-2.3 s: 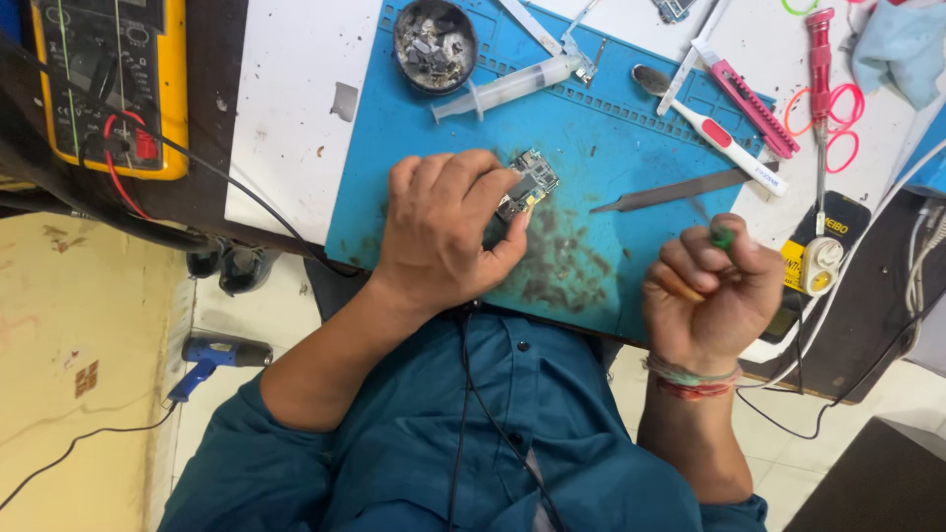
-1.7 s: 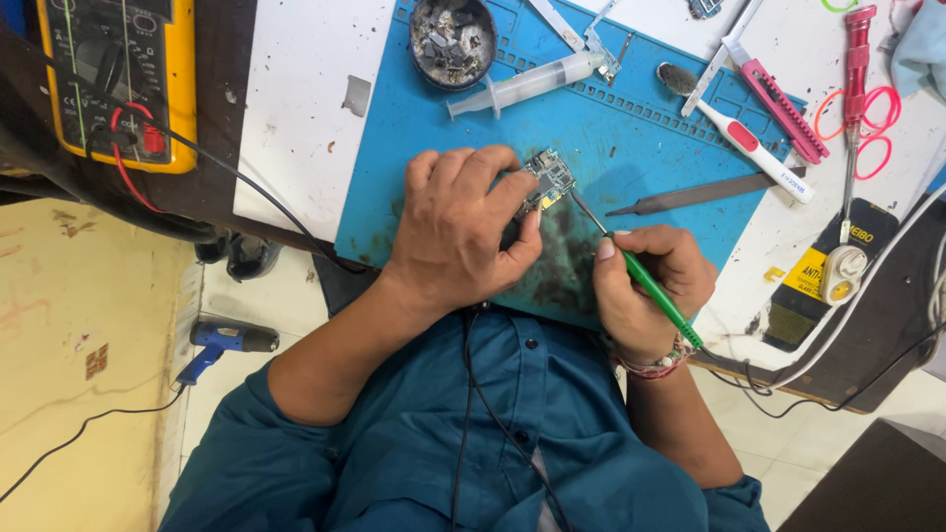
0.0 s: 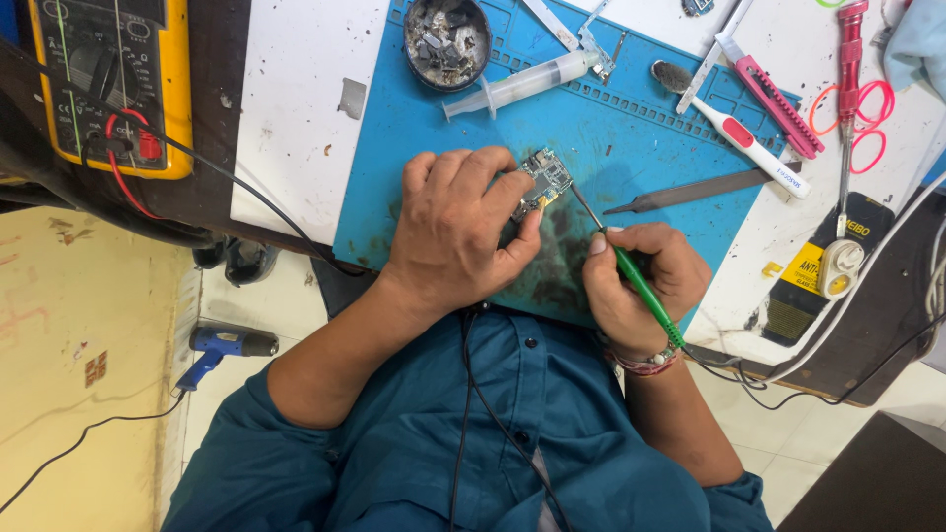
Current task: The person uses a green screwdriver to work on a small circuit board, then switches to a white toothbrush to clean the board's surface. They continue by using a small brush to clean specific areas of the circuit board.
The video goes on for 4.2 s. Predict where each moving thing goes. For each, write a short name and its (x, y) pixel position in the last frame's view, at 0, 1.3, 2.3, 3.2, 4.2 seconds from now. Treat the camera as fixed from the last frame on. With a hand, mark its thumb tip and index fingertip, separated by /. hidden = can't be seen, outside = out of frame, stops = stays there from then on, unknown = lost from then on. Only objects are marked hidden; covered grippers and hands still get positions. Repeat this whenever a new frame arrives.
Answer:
left hand: (535, 217)/(526, 183) (536, 217)/(527, 183) (537, 217)/(528, 183) (537, 217)/(528, 183) (537, 220)/(540, 203)

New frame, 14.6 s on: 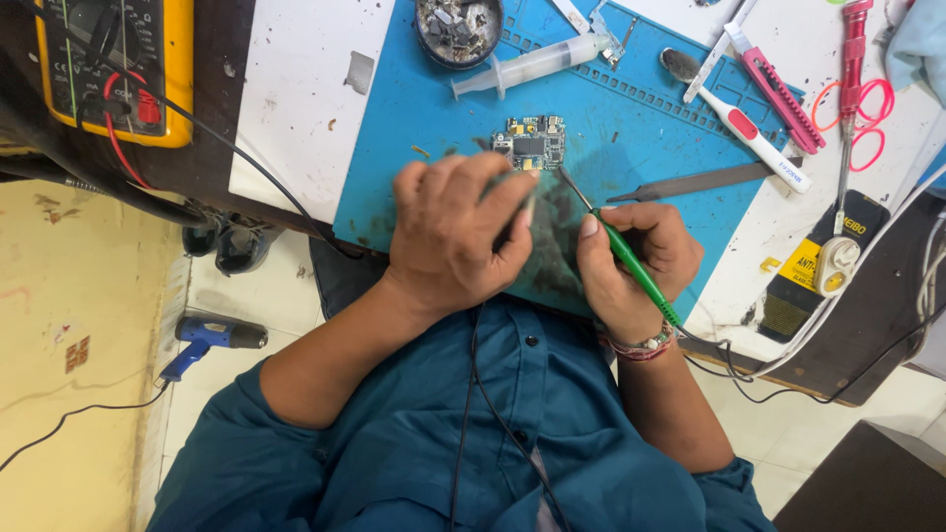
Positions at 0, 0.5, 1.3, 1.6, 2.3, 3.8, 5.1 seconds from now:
green-handled soldering iron: (616, 242) (616, 245) (614, 241) (613, 242) (617, 238) (647, 241) (630, 203)
small circuit board: (528, 145) (527, 151) (526, 157) (526, 157) (525, 158) (522, 176) (532, 160)
left hand: (525, 213)/(530, 173) (510, 196)/(508, 148) (522, 204)/(521, 183) (523, 204)/(523, 185) (521, 202)/(522, 182) (512, 215)/(508, 156) (520, 207)/(525, 165)
right hand: (593, 215)/(611, 215) (590, 213)/(608, 212) (587, 214)/(606, 212) (588, 213)/(606, 214) (590, 211)/(607, 211) (612, 205)/(629, 204) (589, 167)/(603, 146)

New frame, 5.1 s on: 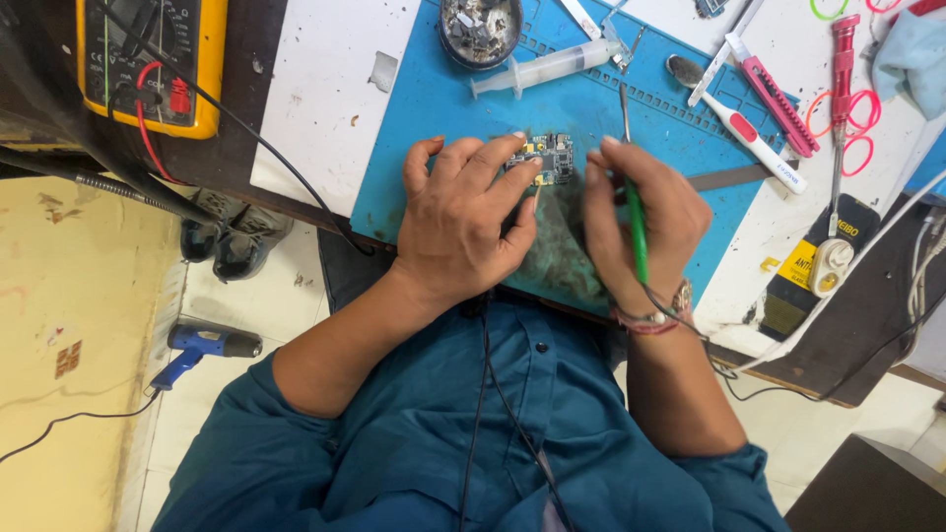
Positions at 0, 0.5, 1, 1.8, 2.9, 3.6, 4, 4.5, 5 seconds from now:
green-handled soldering iron: (634, 199) (588, 170) (598, 168) (600, 170) (601, 176) (642, 133) (647, 135) (877, 240) hidden
tiny metal connector piece: hidden hidden hidden hidden hidden (604, 97) (588, 110) stops
right hand: (595, 167)/(610, 146) (558, 147)/(561, 121) (568, 141)/(578, 121) (562, 151)/(575, 141) (575, 154)/(571, 137) (621, 103)/(625, 96) (624, 115)/(630, 98) (909, 234)/(889, 188) outside

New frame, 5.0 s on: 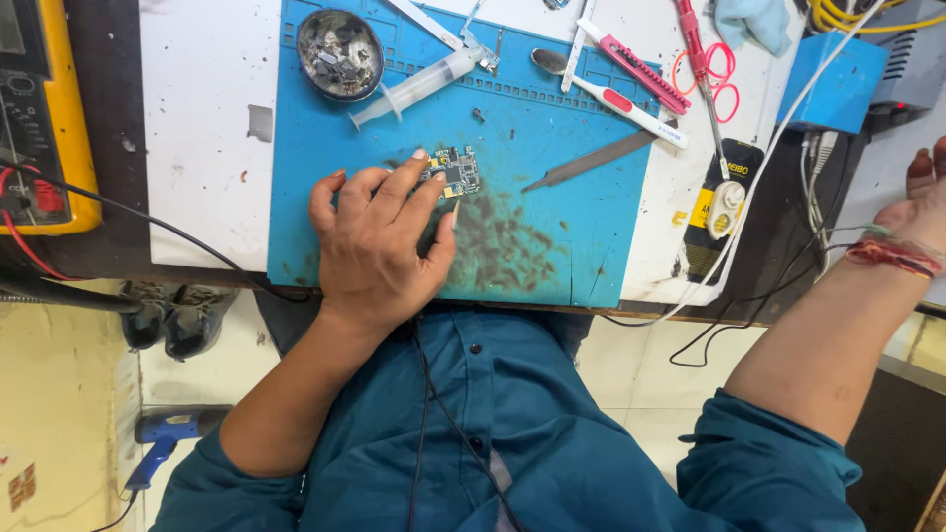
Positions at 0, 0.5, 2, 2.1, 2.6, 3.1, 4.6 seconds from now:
small circuit board: (448, 173) (455, 174) (433, 213) (432, 213) (435, 216) (434, 213) (444, 209)
white and red toothbrush: (610, 98) (610, 98) (527, 212) (520, 213) (519, 209) (524, 213) (576, 166)
flat metal file: (593, 161) (593, 161) (593, 161) (593, 161) (593, 161) (593, 161) (542, 124)
left hand: (447, 220)/(435, 181) (452, 219)/(445, 180) (451, 231)/(438, 176) (451, 230)/(437, 175) (450, 233)/(437, 180) (449, 231)/(438, 180) (458, 242)/(426, 170)
right hand: outside/(939, 135) (919, 95)/(902, 98) (522, 214)/(503, 201) (512, 218)/(491, 207) (515, 215)/(495, 206) (510, 223)/(494, 211) (560, 165)/(562, 127)

